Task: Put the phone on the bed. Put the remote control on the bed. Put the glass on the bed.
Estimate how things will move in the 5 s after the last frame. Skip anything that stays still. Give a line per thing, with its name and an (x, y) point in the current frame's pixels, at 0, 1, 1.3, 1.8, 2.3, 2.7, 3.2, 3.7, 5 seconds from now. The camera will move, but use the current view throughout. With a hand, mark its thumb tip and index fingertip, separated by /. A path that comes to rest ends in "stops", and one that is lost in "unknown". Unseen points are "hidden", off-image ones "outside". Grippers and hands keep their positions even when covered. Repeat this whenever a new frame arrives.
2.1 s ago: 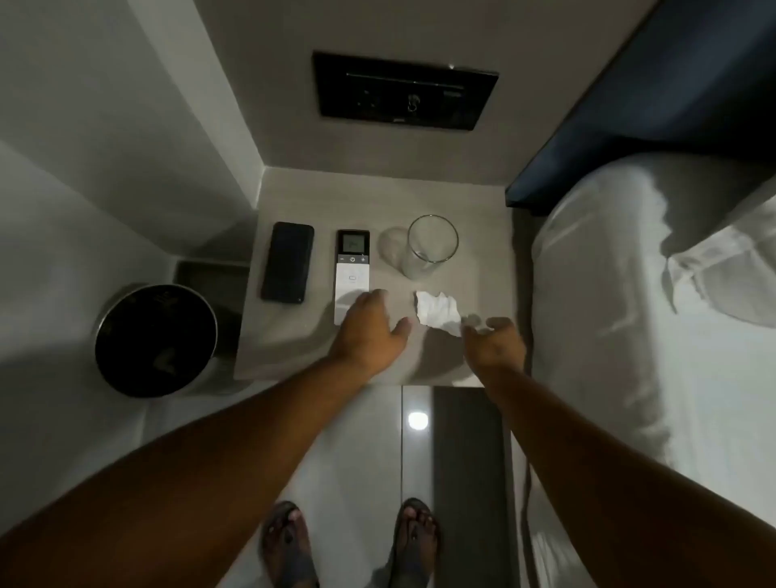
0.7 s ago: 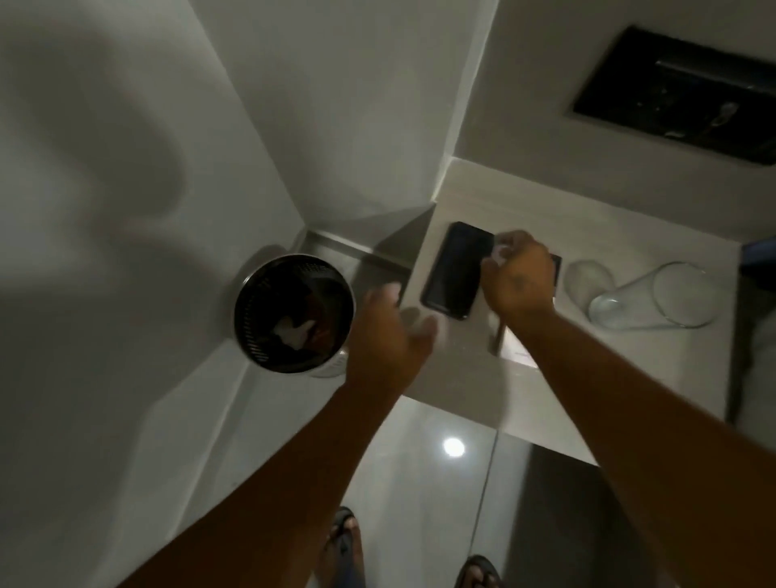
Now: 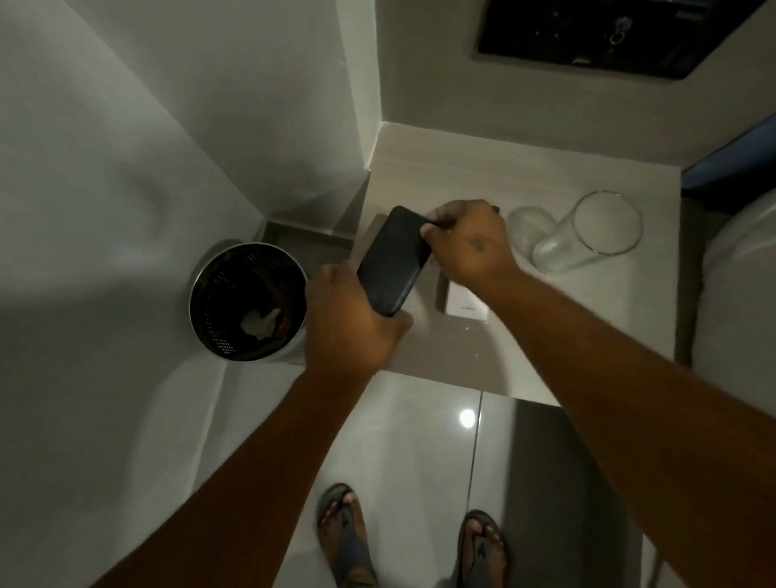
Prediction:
black phone: (395, 259) outside outside stops
white and black remote control: (468, 301) (468, 301) (468, 301) (465, 260) (505, 395) outside outside hidden outside
clear drinking glass: (587, 233) (587, 233) (587, 233) (587, 233) (587, 233) (587, 233) (587, 233) (587, 233) outside
left hand: (411, 316)/(378, 290) outside (585, 400)/(538, 340) (491, 304)/(440, 280) (526, 467)/(472, 410) outside outside (565, 292)/(529, 216) outside
right hand: (436, 227)/(430, 230) outside (763, 362)/(751, 346) (478, 238)/(479, 208) (585, 370)/(577, 330) outside outside (562, 293)/(596, 254) outside

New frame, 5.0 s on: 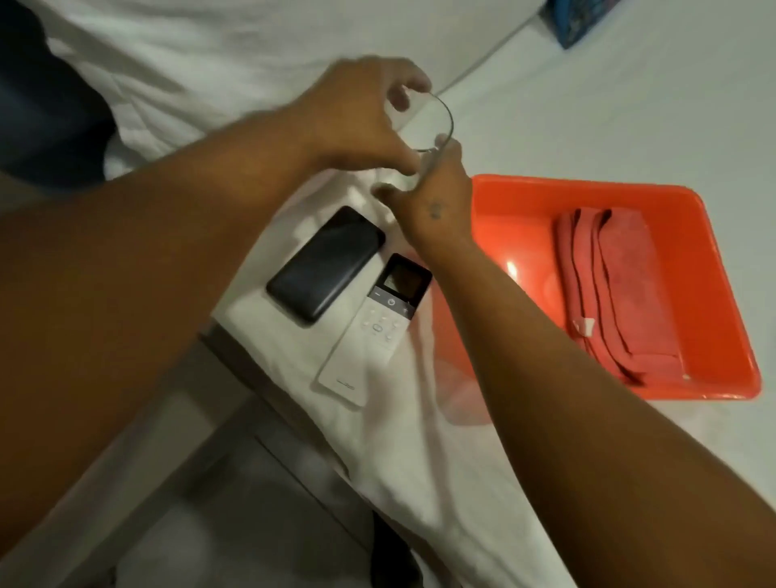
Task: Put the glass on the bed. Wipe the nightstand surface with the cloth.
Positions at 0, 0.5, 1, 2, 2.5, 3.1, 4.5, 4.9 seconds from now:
clear drinking glass: (421, 131) (411, 147) (411, 147) hidden hidden hidden hidden hidden
folded red cloth: (620, 295) (618, 292) (653, 276) (162, 392) (158, 376) (170, 376) (51, 367) (25, 408)
right hand: (381, 189)/(430, 146) (609, 320)/(653, 319) (623, 311)/(656, 299) (179, 417)/(193, 406) (115, 377)/(114, 335) (131, 386)/(131, 346) (4, 370)/(5, 328) (78, 337)/(83, 303)

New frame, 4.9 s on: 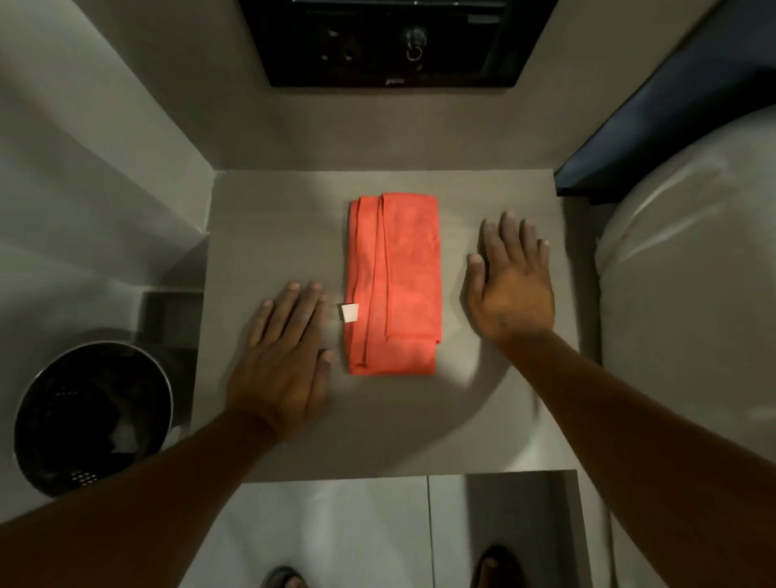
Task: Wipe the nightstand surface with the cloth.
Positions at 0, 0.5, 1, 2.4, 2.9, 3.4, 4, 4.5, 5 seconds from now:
folded red cloth: (393, 284) (397, 280) (284, 420) (305, 457) (381, 327) (380, 329) (449, 242) (528, 421) (449, 304)
left hand: (327, 348)/(316, 298) (444, 262)/(428, 215) (333, 446)/(359, 395) (375, 480)/(363, 400) (441, 301)/(413, 244) (271, 323)/(256, 279) stops
right hand: (481, 257)/(498, 224) (481, 258)/(494, 222) (478, 254)/(495, 219) (482, 255)/(497, 219) (480, 256)/(493, 219) (471, 252)/(493, 220) (429, 229)/(429, 193) (478, 408)/(489, 360) (425, 287)/(435, 243)

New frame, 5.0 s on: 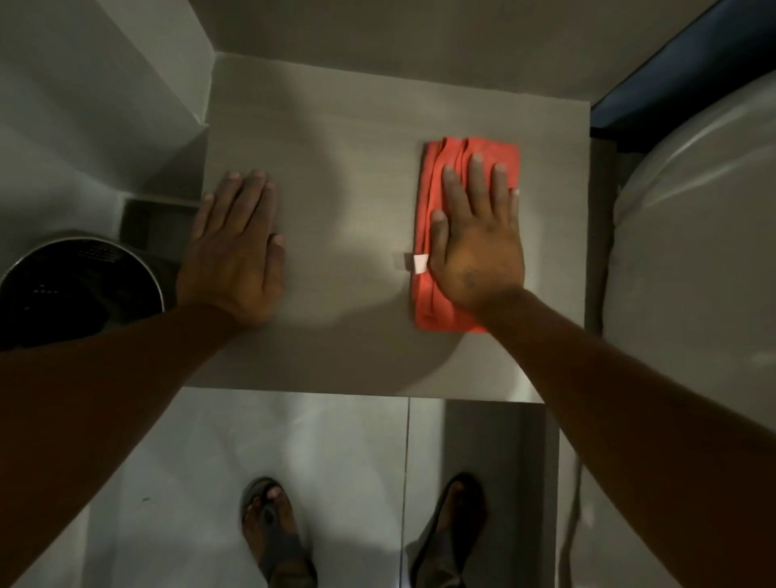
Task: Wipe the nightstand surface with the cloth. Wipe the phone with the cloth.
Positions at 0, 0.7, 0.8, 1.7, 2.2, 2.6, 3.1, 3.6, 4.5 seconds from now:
black phone: hidden outside outside (729, 406) (336, 329) (387, 296) (380, 229) (331, 293) (277, 191)
folded red cloth: (464, 234) (491, 352) (503, 317) (503, 317) (451, 325) (415, 322) (362, 344) (420, 344) (455, 339)
left hand: (277, 234)/(265, 183) (433, 284)/(399, 239) (592, 353)/(561, 291) (766, 386)/outside (294, 306)/(359, 318) (380, 321)/(433, 334) (386, 307)/(418, 304) (339, 279)/(352, 283) (304, 215)/(222, 185)
right hand: (442, 214)/(457, 168) (541, 293)/(555, 251) (766, 343)/(763, 309) outside (446, 295)/(453, 261) (417, 268)/(414, 245) (361, 320)/(365, 278) (406, 342)/(402, 295) (434, 291)/(435, 271)

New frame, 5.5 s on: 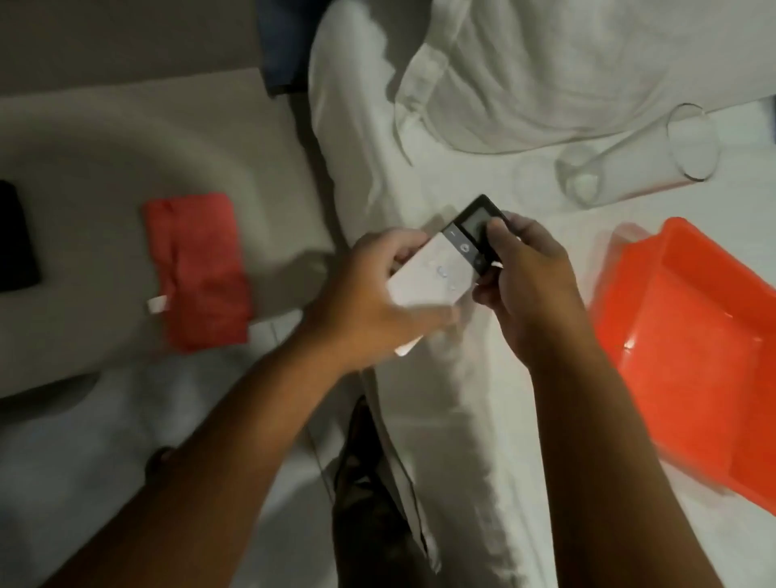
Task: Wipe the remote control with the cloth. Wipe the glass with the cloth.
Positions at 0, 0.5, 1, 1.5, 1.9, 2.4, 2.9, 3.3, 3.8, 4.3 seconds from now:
white and black remote control: (441, 269) (40, 311) (50, 218) (68, 214) (79, 212) (100, 219) stops
clear drinking glass: (645, 160) (645, 160) (645, 160) (645, 160) (645, 160) (645, 160) (645, 160) (645, 160) (643, 149) (292, 171)
folded red cloth: (199, 272) (172, 273) (43, 298) (64, 236) (174, 278) (228, 278) (242, 267) stops
left hand: (435, 288)/(426, 253) (20, 297)/(96, 294) (102, 287)/(133, 277) (112, 271)/(158, 263) (105, 199)/(123, 219) (138, 225)/(103, 243) (174, 224)/(116, 233) (583, 233)/(575, 168) (610, 193)/(604, 140) (322, 185)/(287, 136)
right hand: (473, 225)/(462, 220) (158, 272)/(182, 238) (60, 274)/(68, 236) (75, 195)/(62, 176) (169, 242)/(189, 236) (216, 249)/(222, 235) (243, 203)/(243, 189) (598, 220)/(649, 216) (635, 153)/(707, 130) (310, 129)/(350, 123)

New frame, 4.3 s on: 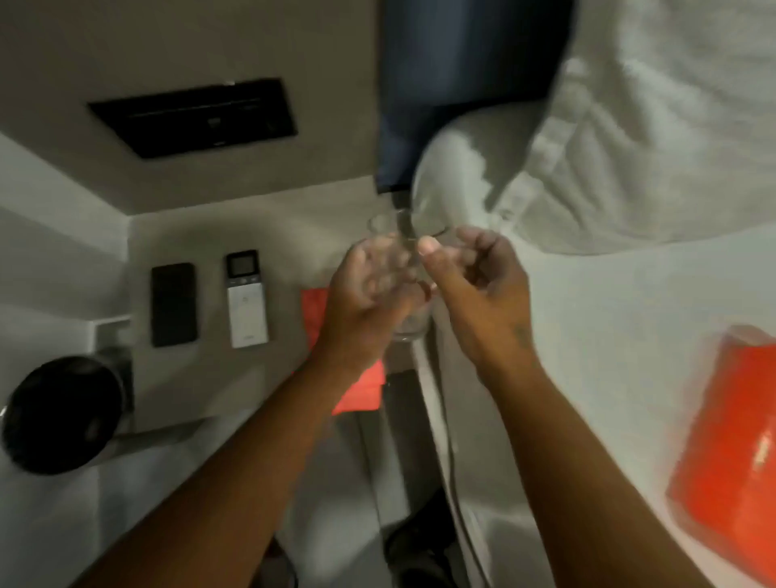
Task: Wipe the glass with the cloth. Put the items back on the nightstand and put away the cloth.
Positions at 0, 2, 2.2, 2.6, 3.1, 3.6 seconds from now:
clear drinking glass: (403, 273) (251, 318) (266, 296) (291, 245) (285, 248) (285, 248)
folded red cloth: (348, 370) hidden hidden hidden (376, 342) (582, 339)
left hand: (430, 290)/(404, 251) (288, 308)/(274, 297) (310, 293)/(276, 282) (324, 255)/(287, 229) (307, 287)/(275, 280) (611, 396)/(588, 351)

